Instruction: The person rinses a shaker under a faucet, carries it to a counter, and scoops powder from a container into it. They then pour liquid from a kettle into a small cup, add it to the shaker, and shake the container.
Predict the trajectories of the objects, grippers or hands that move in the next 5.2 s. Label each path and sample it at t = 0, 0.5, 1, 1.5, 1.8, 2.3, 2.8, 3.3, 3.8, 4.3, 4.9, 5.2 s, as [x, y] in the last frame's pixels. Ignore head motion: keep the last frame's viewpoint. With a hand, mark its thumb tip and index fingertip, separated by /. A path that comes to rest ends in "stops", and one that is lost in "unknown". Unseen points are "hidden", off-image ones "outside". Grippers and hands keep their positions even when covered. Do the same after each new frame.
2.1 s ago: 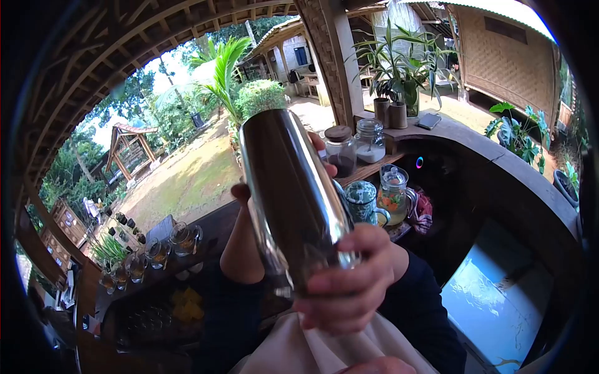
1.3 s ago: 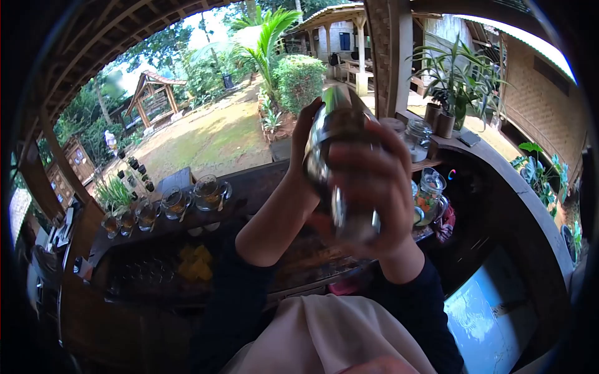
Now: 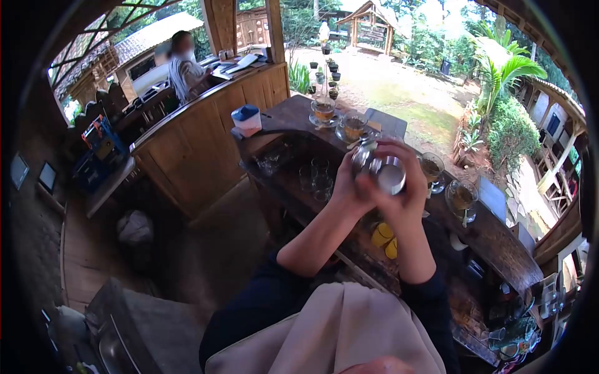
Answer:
stainless steel cocktail shaker: [376, 167] [408, 192] [450, 213] [441, 213] [457, 191] [460, 197] [429, 190] [407, 215] [411, 229] [422, 224] [439, 203] [403, 229]
left hand: [348, 146]/[381, 144] [386, 154]/[422, 160] [441, 170]/[471, 186] [433, 166]/[467, 183] [439, 167]/[463, 180] [438, 167]/[463, 180] [417, 148]/[448, 162] [395, 152]/[445, 167] [397, 160]/[457, 173] [412, 159]/[460, 175] [428, 160]/[456, 176] [390, 154]/[444, 169]
right hand: [359, 190]/[372, 166] [380, 219]/[398, 196] [432, 225]/[446, 215] [400, 245]/[419, 234] [437, 206]/[462, 186] [435, 210]/[456, 191] [407, 210]/[427, 191] [370, 260]/[368, 258] [372, 278]/[368, 287] [387, 260]/[394, 262] [413, 231]/[435, 215] [375, 274]/[372, 277]

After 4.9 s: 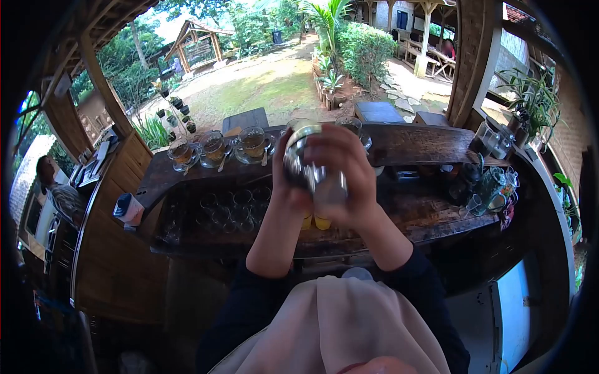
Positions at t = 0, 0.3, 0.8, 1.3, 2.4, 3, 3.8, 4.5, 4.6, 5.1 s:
stainless steel cocktail shaker: [314, 164] [290, 218] [271, 212] [333, 176] [535, 136] [569, 186] [565, 153] [563, 176] [553, 145] [534, 127]
left hand: [281, 133]/[318, 126] [236, 159]/[294, 132] [221, 167]/[267, 141] [281, 152]/[320, 131] [525, 101]/[534, 111] [565, 136]/[571, 137] [554, 113]/[555, 123] [556, 129]/[564, 137] [541, 109]/[550, 123] [513, 94]/[526, 105]
right hand: [304, 209]/[310, 182] [296, 278]/[293, 286] [275, 264]/[272, 264] [339, 220]/[342, 199] [529, 151]/[545, 138] [553, 206]/[567, 212] [566, 170]/[577, 162] [549, 209]/[563, 204] [557, 166]/[564, 153] [541, 140]/[548, 126]

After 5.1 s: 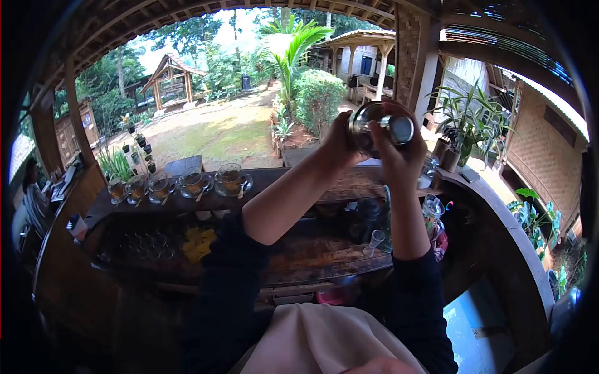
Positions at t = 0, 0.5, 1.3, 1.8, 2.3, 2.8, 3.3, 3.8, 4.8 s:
stainless steel cocktail shaker: [379, 129] [284, 136] [125, 238] [115, 245] [130, 236] [157, 228] [170, 213] [170, 205] [161, 213]
left hand: [357, 102]/[381, 108] [256, 131]/[279, 131] [104, 208]/[133, 184] [98, 223]/[114, 205] [118, 229]/[136, 213] [131, 219]/[152, 200] [149, 206]/[171, 189] [146, 200]/[169, 185] [140, 210]/[154, 196]
right hand: [367, 139]/[386, 116] [262, 148]/[275, 120] [125, 287]/[114, 282] [123, 290]/[108, 273] [117, 250]/[109, 229] [154, 261]/[148, 235] [163, 238]/[160, 213] [166, 229]/[166, 206] [156, 229]/[152, 206]

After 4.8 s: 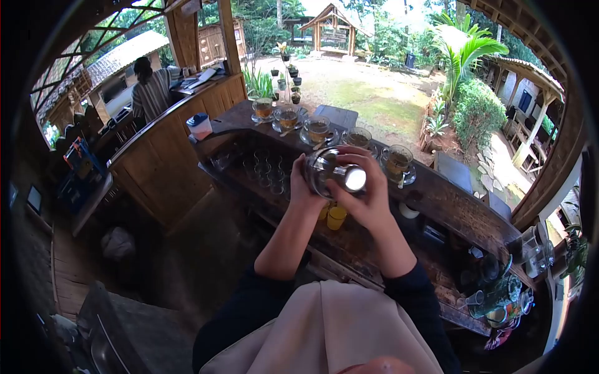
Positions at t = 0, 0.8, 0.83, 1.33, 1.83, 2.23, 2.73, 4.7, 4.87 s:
stainless steel cocktail shaker: [333, 173] [329, 175] [330, 175] [319, 180] [334, 170] [328, 179] [323, 178] [326, 177] [312, 217]
left hand: [300, 152]/[325, 146] [305, 156]/[328, 150] [304, 157]/[327, 151] [304, 147]/[349, 155] [297, 152]/[343, 147] [299, 170]/[326, 154] [298, 168]/[326, 153] [303, 159]/[331, 153] [294, 153]/[347, 149]
right hand: [327, 195]/[338, 168] [324, 181]/[339, 171] [323, 180]/[339, 171] [299, 232]/[299, 207] [313, 188]/[331, 157] [308, 203]/[322, 170] [296, 216]/[312, 182] [302, 204]/[320, 171] [287, 286]/[289, 267]

